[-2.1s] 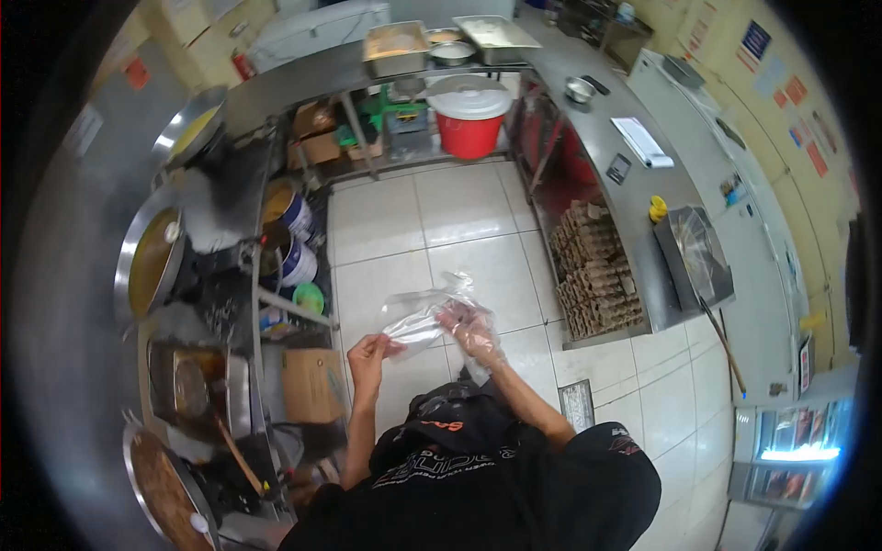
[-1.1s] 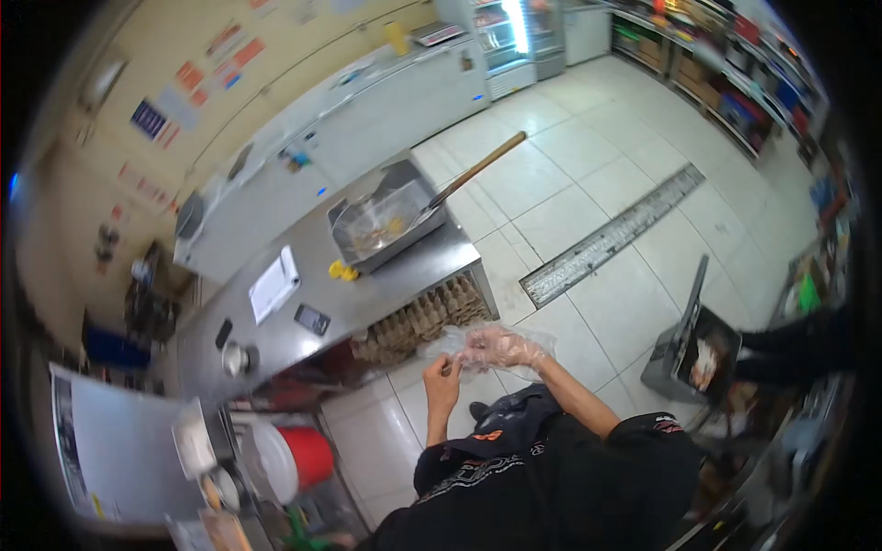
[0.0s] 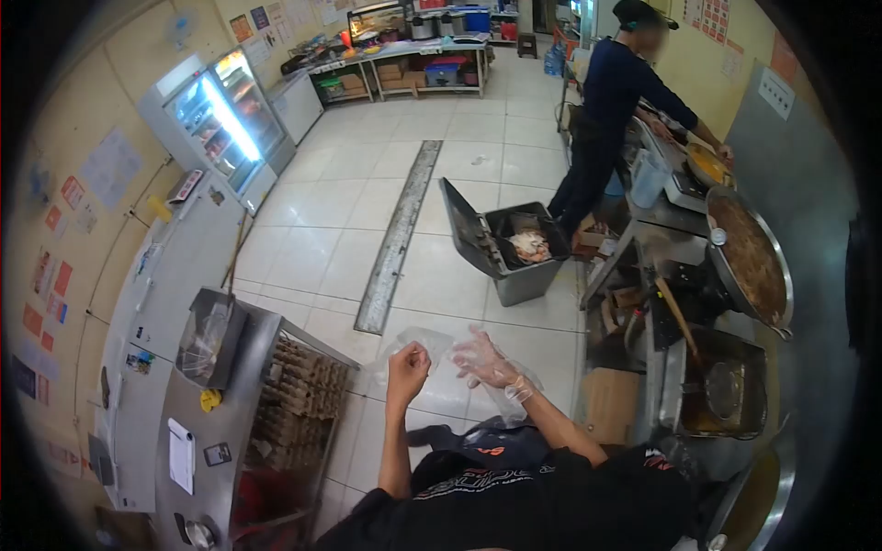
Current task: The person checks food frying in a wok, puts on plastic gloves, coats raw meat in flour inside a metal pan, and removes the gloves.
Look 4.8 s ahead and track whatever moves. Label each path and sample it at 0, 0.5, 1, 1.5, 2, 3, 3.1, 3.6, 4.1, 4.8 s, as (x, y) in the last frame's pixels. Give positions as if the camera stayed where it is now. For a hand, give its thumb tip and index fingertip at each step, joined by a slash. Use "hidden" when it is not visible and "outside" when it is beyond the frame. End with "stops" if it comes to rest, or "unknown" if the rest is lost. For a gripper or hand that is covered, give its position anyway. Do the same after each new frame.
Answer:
clear plastic glove: (430, 353) (543, 361) (557, 318) hidden hidden hidden hidden hidden hidden hidden
left hand: (426, 356)/(421, 362) (564, 399)/(553, 410) (542, 310)/(559, 285) (366, 402)/(318, 372) outside unknown
right hand: (457, 366)/(458, 356) (575, 357)/(581, 355) (573, 347)/(582, 352) (471, 439)/(480, 429) outside outside outside outside outside (188, 535)/(190, 528)

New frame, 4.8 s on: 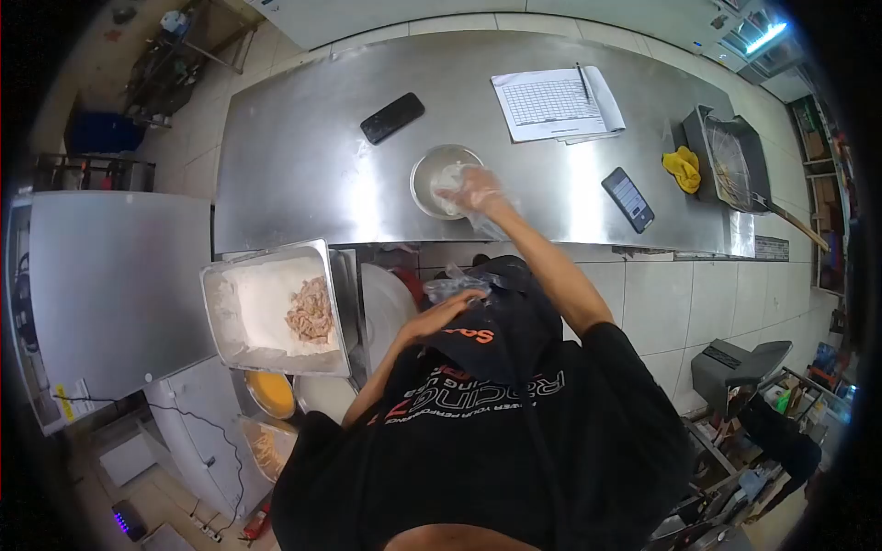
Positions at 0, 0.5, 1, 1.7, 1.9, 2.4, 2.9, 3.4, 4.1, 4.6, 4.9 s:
raw meat pieces: (311, 311) (311, 311) (311, 311) (311, 311) (311, 311) (311, 311) (311, 311) (311, 311) (311, 311) (305, 311) (338, 298)
flour-dusted plastic glove: (449, 185) (441, 168) (272, 309) (268, 358) (252, 344) (256, 384) hidden hidden hidden hidden hidden
left hand: (471, 305)/(483, 299) (411, 274)/(417, 248) (258, 339)/(266, 305) (256, 369)/(255, 357) (248, 351)/(248, 337) (232, 412)/(227, 372) (220, 403)/(220, 390) (234, 393)/(231, 397) (287, 336)/(279, 339) (321, 328)/(307, 323) (354, 310)/(333, 313)
right hand: (453, 179)/(467, 174) (461, 191)/(468, 191) (296, 348)/(293, 345) (270, 356)/(267, 353) (252, 332)/(251, 330) (271, 362)/(268, 360) (252, 382)/(240, 380) (281, 345)/(279, 347) (280, 328)/(266, 327) (295, 310)/(273, 302) (347, 294)/(314, 298)

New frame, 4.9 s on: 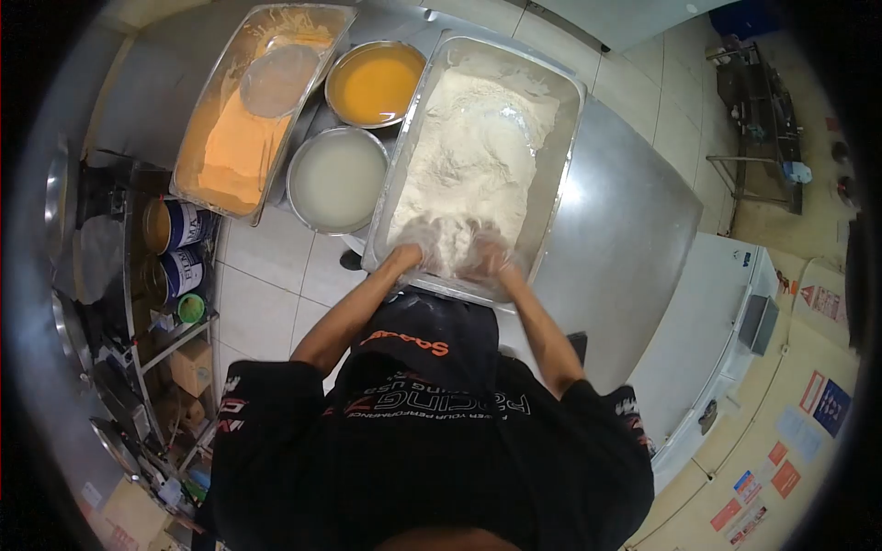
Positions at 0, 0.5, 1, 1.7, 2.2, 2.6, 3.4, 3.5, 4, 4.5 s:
raw meat pieces: (452, 241) (462, 185) (455, 231) (462, 217) (467, 170) (456, 186) (448, 219) (454, 205) (455, 182) (463, 173)
left hand: (430, 251)/(437, 219) (434, 195)/(441, 185) (449, 223)/(445, 216) (431, 232)/(432, 216) (447, 178)/(445, 161) (443, 179)/(438, 172) (424, 225)/(420, 228) (416, 232)/(411, 236) (414, 244)/(410, 245) (444, 178)/(437, 160)
right hand: (453, 273)/(466, 224) (478, 196)/(474, 187) (462, 230)/(471, 213) (487, 237)/(484, 227) (480, 165)/(500, 157) (485, 125)/(517, 109) (466, 206)/(469, 193) (472, 212)/(478, 196) (481, 259)/(491, 245) (479, 201)/(489, 173)

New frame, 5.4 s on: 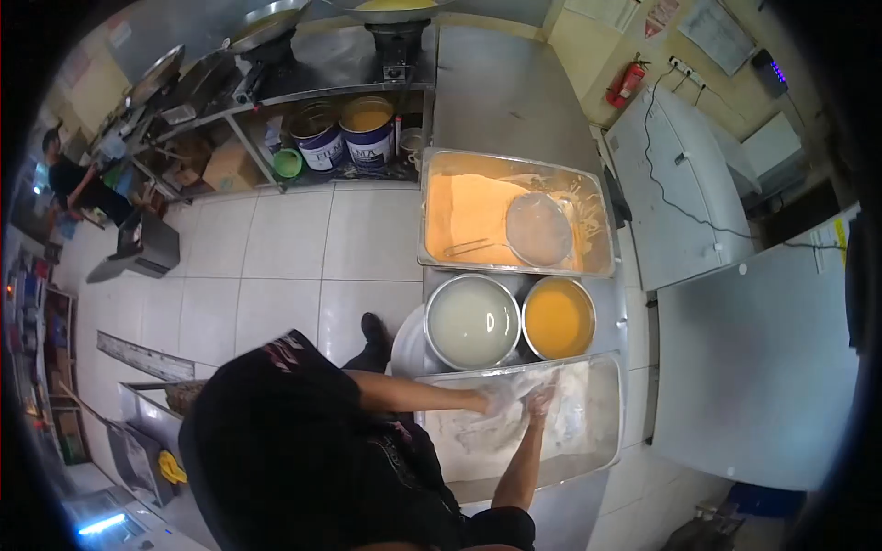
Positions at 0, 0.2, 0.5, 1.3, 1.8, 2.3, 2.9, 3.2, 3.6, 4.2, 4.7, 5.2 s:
raw meat pieces: (507, 413) (504, 421) (478, 420) (485, 424) (518, 431) (492, 417) (473, 422) (476, 430) (491, 431) (490, 418) (501, 419) (478, 414)
left hand: (506, 409)/(505, 406) (487, 416)/(486, 414) (448, 421)/(445, 418) (479, 397)/(483, 389) (509, 414)/(511, 410) (478, 403)/(488, 395) (459, 427)/(479, 406) (456, 422)/(475, 407) (464, 423)/(466, 418) (479, 404)/(489, 394) (508, 405)/(513, 395) (501, 387)/(507, 382)
right hand: (539, 381)/(560, 378) (502, 417)/(525, 414) (485, 436)/(493, 432) (460, 446)/(472, 445) (520, 444)/(534, 441) (546, 404)/(581, 418) (480, 430)/(498, 434) (468, 451)/(487, 465) (476, 450)/(480, 452) (486, 431)/(491, 433) (516, 432)/(522, 437) (505, 400)/(532, 389)

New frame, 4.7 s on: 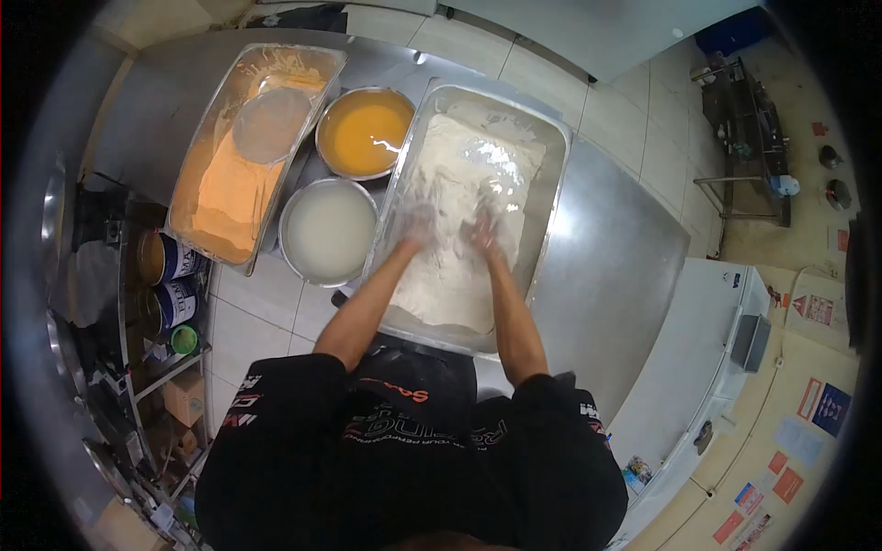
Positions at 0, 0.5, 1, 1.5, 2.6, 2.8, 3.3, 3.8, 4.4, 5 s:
raw meat pieces: (449, 234) (435, 255) (442, 265) (449, 247) (449, 231) (441, 239) (449, 247) (444, 259) (448, 252) (453, 228)
left hand: (437, 221)/(432, 210) (420, 217)/(419, 207) (427, 281)/(421, 268) (421, 273)/(421, 275) (432, 217)/(430, 202) (425, 267)/(424, 255) (425, 269)/(424, 252) (413, 278)/(414, 278) (425, 304)/(419, 302) (436, 239)/(434, 224)
right hand: (470, 225)/(481, 221) (425, 225)/(429, 190) (449, 263)/(454, 253) (448, 287)/(458, 263) (466, 206)/(479, 190) (464, 227)/(463, 198) (457, 258)/(466, 239) (469, 267)/(465, 261) (462, 297)/(469, 292) (463, 247)/(469, 226)

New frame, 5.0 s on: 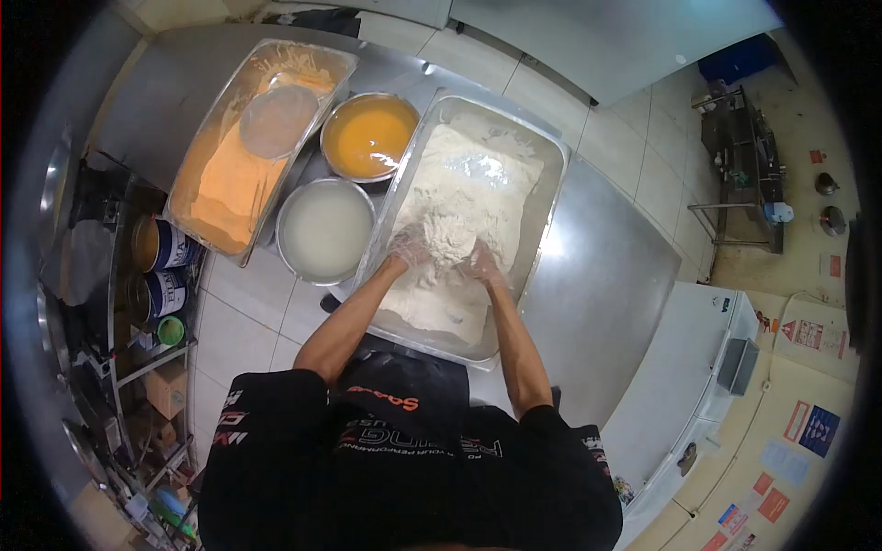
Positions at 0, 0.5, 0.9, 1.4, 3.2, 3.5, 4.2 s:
raw meat pieces: (448, 237) (439, 261) (433, 241) (433, 272) hidden hidden hidden
left hand: (431, 247)/(430, 232) (409, 274)/(411, 260) (415, 237)/(414, 219) (406, 294)/(405, 286) (454, 278)/(458, 259) (488, 270)/(505, 253) (458, 178)/(473, 152)
right hand: (457, 255)/(464, 236) (448, 268)/(457, 240) (438, 208)/(448, 193) (446, 278)/(457, 265) (479, 283)/(466, 265) (471, 270)/(467, 250) (447, 251)/(451, 240)

